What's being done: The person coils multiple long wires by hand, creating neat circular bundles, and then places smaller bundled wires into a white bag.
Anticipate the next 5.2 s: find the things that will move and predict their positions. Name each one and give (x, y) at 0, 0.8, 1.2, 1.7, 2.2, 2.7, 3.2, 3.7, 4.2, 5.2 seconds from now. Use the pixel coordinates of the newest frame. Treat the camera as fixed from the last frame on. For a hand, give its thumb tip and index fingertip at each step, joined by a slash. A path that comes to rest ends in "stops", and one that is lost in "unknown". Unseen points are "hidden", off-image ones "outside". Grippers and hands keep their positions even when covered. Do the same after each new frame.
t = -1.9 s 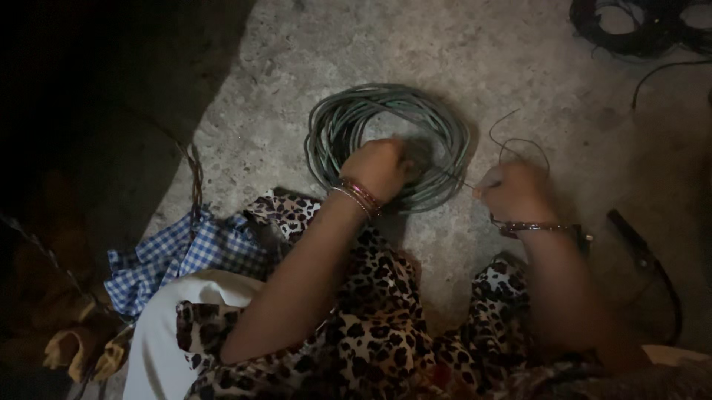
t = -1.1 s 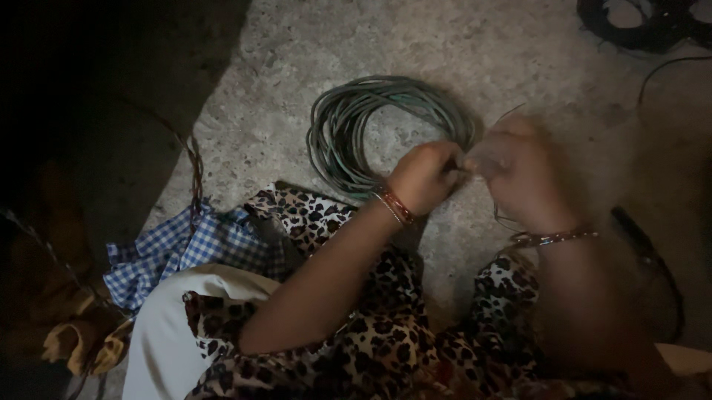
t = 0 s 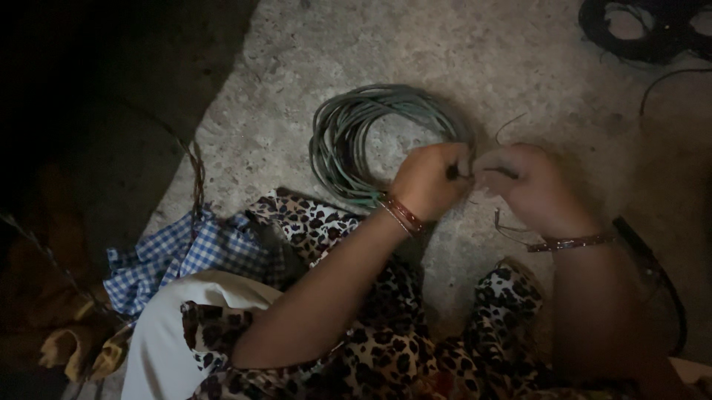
thin black tie wire: (471, 177) (463, 180) (462, 185) (465, 182) (468, 173) (455, 171) (445, 171) (450, 176) (455, 180) (455, 182)
left hand: (470, 184)/(461, 173) (443, 173)/(447, 167) (428, 170)/(428, 165) (436, 177)/(434, 164) (461, 177)/(459, 170) (451, 163)/(453, 165) (433, 150)/(432, 151) (442, 154)/(433, 145) (450, 185)/(447, 175) (419, 191)/(417, 175)
right hand: (478, 179)/(473, 175) (471, 177)/(469, 176) (479, 186)/(479, 184) (486, 178)/(484, 178) (480, 155)/(475, 153) (454, 179)/(455, 141) (455, 175)/(457, 163) (463, 174)/(459, 172) (464, 176)/(461, 180) (484, 179)/(481, 177)

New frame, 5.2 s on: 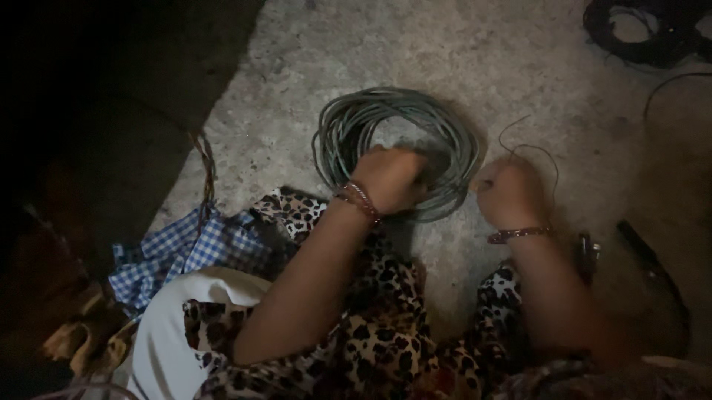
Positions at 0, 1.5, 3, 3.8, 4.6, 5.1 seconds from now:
grey-green cable coil: (397, 152) (423, 122) outside (463, 5) stops
long pink wire: hidden hidden hidden hidden (214, 332) (198, 331)
left hand: (419, 194)/(417, 178) (443, 189)/(449, 144) (481, 60)/(482, 22) (298, 124)/(300, 80) (112, 220)/(121, 207) (68, 211)/(92, 186)
right hand: (483, 182)/(480, 181) (482, 135)/(486, 124) (520, 73)/(506, 44) (327, 154)/(310, 125) (120, 325)/(118, 283) (93, 232)/(99, 224)

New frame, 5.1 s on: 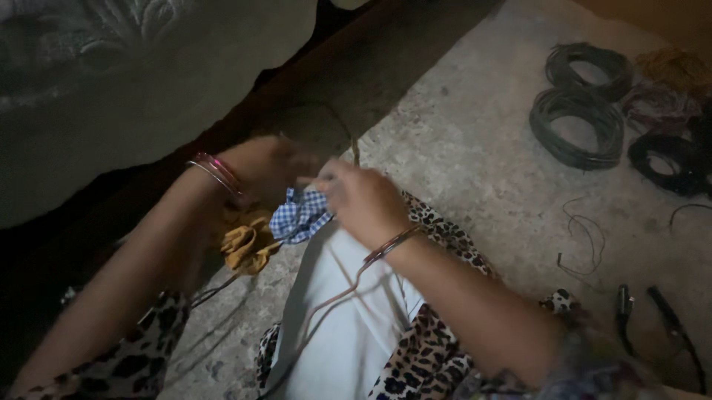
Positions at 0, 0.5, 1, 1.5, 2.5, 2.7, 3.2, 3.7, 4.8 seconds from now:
long pink wire: (354, 287) (464, 66) (646, 46) (644, 171) (477, 236) (485, 230) (511, 170) (510, 184) (529, 159)
left hand: (310, 169)/(314, 161) (269, 51)/(249, 59) (346, 56)/(343, 40) (409, 98)/(401, 89) (465, 167)/(467, 171) (430, 124)/(446, 145) (347, 128)/(354, 124) (349, 189)/(373, 144) (501, 146)/(468, 148)
right hand: (327, 187)/(327, 185) (505, 96)/(498, 97) (697, 162)/(688, 162) (640, 228)/(638, 221) (506, 236)/(502, 216) (525, 231)/(521, 215) (642, 229)/(639, 222) outside (624, 198)/(619, 200)

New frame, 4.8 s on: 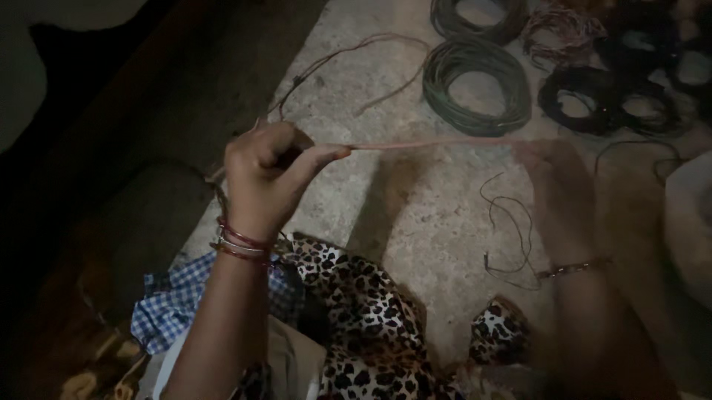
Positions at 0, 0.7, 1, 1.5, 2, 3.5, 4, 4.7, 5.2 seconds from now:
long pink wire: (400, 146) (410, 105) (428, 160) (427, 123) (419, 123) (419, 129) (455, 199) (428, 165) (434, 185)
left hand: (344, 150)/(310, 160) (346, 156)/(341, 156) (394, 197)/(391, 187) (366, 192)/(370, 178) (381, 154)/(385, 117) (383, 164)/(392, 145) (450, 224)/(464, 186) (400, 191)/(399, 189) (412, 193)/(388, 216)
right hand: (525, 156)/(521, 159) (521, 160)/(496, 165) (499, 173)/(481, 172) (486, 174)/(471, 180) (438, 194)/(467, 164) (432, 201)/(422, 198) (462, 190)/(445, 182) (455, 179)/(431, 180) (428, 217)/(436, 177)

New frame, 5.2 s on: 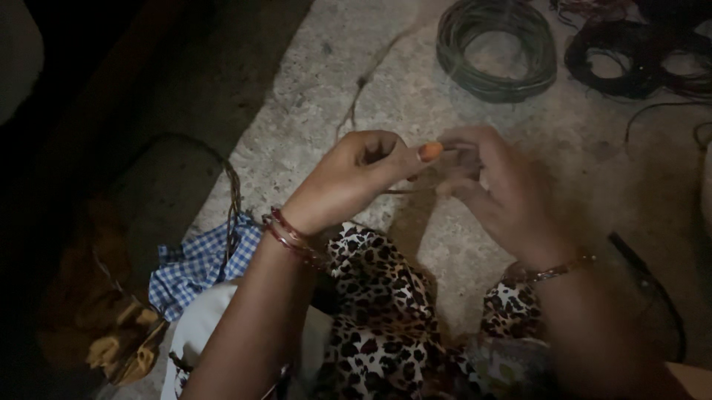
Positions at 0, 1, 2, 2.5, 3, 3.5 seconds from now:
long pink wire: (445, 150) (447, 149) (477, 125) (482, 94) (546, 63) (499, 103)
left hand: (420, 159)/(396, 185) (440, 131)/(438, 163) (439, 199)/(436, 204) (370, 154)/(363, 146) (420, 198)/(396, 206) (453, 236)/(464, 221)
right hand: (438, 184)/(447, 141) (447, 155)/(439, 154) (543, 124)/(526, 142) (575, 129)/(548, 147) (678, 102)/(624, 140) (553, 103)/(553, 106)

